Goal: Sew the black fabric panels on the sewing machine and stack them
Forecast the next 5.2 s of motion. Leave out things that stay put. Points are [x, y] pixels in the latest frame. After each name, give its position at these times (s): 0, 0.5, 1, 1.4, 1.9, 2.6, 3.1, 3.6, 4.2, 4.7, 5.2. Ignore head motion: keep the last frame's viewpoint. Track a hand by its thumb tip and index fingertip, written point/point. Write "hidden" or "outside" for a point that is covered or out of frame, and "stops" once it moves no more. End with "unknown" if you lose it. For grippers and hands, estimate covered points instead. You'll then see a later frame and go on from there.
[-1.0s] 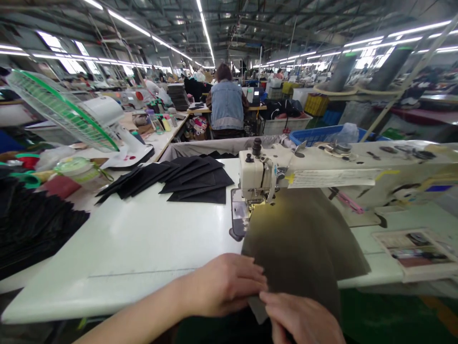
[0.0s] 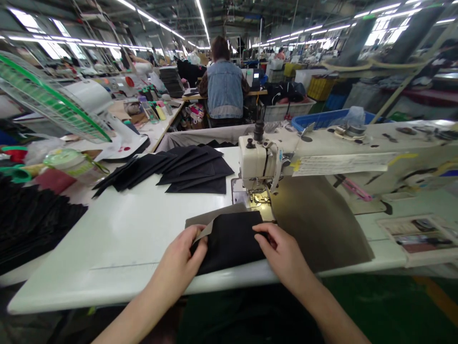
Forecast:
black fabric panel: [229, 240] [219, 244] [216, 245] [219, 244] [222, 245] [220, 249] [222, 249] [219, 233] [219, 221] [220, 219] [219, 205]
left hand: [206, 236]/[206, 240] [193, 232]/[191, 241] [188, 237]/[184, 244] [195, 234]/[192, 241] [196, 233]/[193, 240] [188, 234]/[187, 240] [195, 241]/[215, 227] [247, 242]/[252, 217] [245, 230]/[253, 209] [243, 234]/[255, 217] [244, 236]/[256, 225]
right hand: [258, 236]/[252, 232] [244, 232]/[238, 228] [240, 230]/[235, 228] [249, 230]/[243, 228] [250, 228]/[244, 226] [248, 231]/[244, 229] [248, 233]/[241, 230] [256, 231]/[246, 220] [254, 221]/[246, 210] [256, 233]/[249, 220] [256, 231]/[250, 221]

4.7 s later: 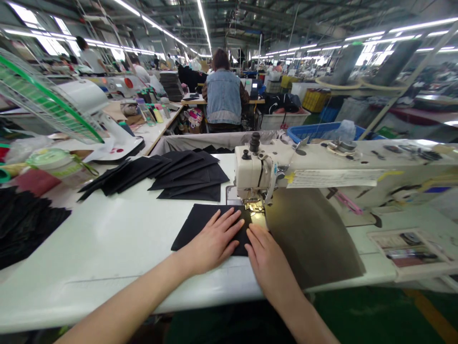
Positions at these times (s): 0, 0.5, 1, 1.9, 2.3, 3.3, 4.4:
black fabric panel: [213, 229] [213, 215] [213, 197] [207, 200] [199, 196] [215, 234] [217, 227]
left hand: [236, 246]/[249, 228] [237, 248]/[250, 236] [236, 219]/[245, 212] [223, 216]/[230, 202] [186, 190]/[184, 170] [239, 236]/[246, 217] [243, 272]/[256, 258]
right hand: [250, 245]/[243, 231] [249, 243]/[243, 232] [245, 226]/[243, 219] [248, 244]/[244, 231] [248, 243]/[245, 231] [244, 246]/[240, 233] [271, 275]/[264, 261]

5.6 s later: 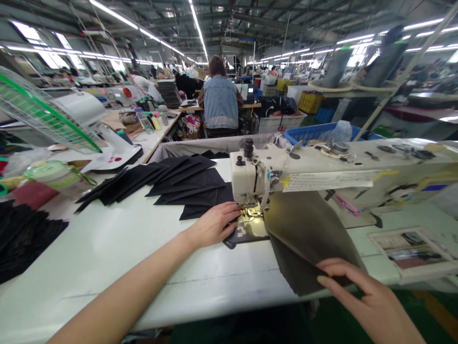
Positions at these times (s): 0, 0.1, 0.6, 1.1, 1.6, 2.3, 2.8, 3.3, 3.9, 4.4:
black fabric panel: [309, 232] [310, 229] [310, 237] [268, 264] [213, 271] [206, 269] [207, 269] [208, 269] [205, 271] [203, 277]
left hand: [238, 223]/[247, 217] [238, 222]/[248, 217] [236, 216]/[241, 209] [236, 288]/[252, 287] [188, 253]/[185, 273] [179, 257]/[171, 274] [179, 258]/[171, 273] [182, 255]/[173, 271] [181, 252]/[173, 263] [173, 257]/[170, 266]
right hand: [319, 276]/[321, 277] [324, 271]/[323, 267] [319, 280]/[309, 264] [268, 327]/[264, 294] [252, 263]/[247, 256] [235, 257]/[230, 254] [237, 255]/[230, 250] [240, 257]/[233, 251] [239, 255]/[235, 255] [238, 266]/[235, 260]

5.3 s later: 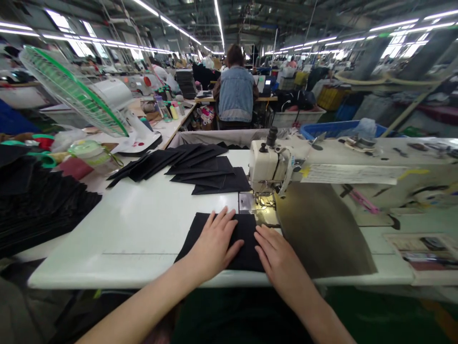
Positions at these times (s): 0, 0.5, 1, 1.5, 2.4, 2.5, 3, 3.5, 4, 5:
black fabric panel: [223, 241] [225, 219] [226, 217] [228, 215] [225, 190] [225, 190] [220, 194] [221, 200] [222, 230] [226, 219]
left hand: [241, 243]/[243, 222] [255, 228]/[260, 210] [256, 226]/[262, 207] [252, 252]/[267, 241] [250, 209]/[258, 202] [250, 209]/[257, 203] [235, 204]/[241, 192] [208, 194]/[206, 174] [227, 246]/[233, 222] [253, 224]/[260, 209]
right hand: [260, 246]/[251, 234] [263, 225]/[255, 217] [263, 223]/[255, 215] [268, 248]/[259, 238] [261, 220]/[259, 214] [261, 222]/[258, 217] [257, 235]/[254, 224] [265, 231]/[259, 221] [240, 236]/[237, 219] [261, 223]/[255, 211]

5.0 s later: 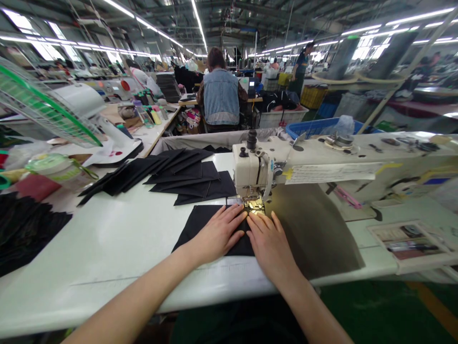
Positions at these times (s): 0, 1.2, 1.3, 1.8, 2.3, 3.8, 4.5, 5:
black fabric panel: [213, 229] [214, 214] [214, 212] [211, 202] [210, 200] [198, 201] stops
black fabric panel: [315, 229] [315, 229] [313, 229] [312, 220] [311, 221] [224, 239] [222, 249] [222, 248]
left hand: [243, 232]/[249, 215] [237, 240]/[251, 232] [236, 236]/[250, 228] [235, 216]/[247, 211] [235, 213]/[246, 207] [206, 236]/[204, 245] [198, 235]/[193, 243] [198, 234]/[193, 242]
right hand: [251, 230]/[244, 218] [309, 273]/[300, 274] [310, 270]/[304, 272] [317, 258]/[315, 256] [316, 254]/[308, 244] [253, 237]/[255, 218] [251, 239]/[245, 239] [251, 238]/[245, 237]

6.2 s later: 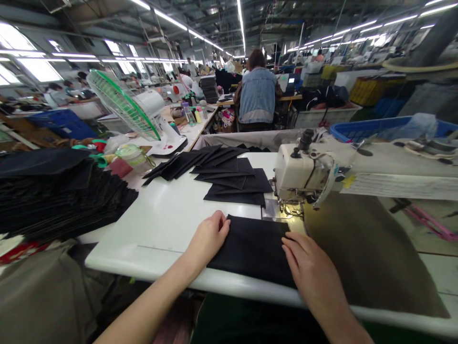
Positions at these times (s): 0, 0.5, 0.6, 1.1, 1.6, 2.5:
black fabric panel: [253, 247] [254, 248] [254, 245] [248, 238] [249, 223] [251, 219]
left hand: [226, 221]/[225, 227] [238, 232]/[252, 229] [249, 238]/[256, 224] [274, 249]/[282, 226] [277, 238]/[285, 218] [275, 265]/[294, 257]
right hand: [286, 246]/[280, 240] [280, 249]/[264, 240] [273, 249]/[265, 236] [290, 248]/[281, 235] [290, 234]/[282, 224] [297, 261]/[286, 249]

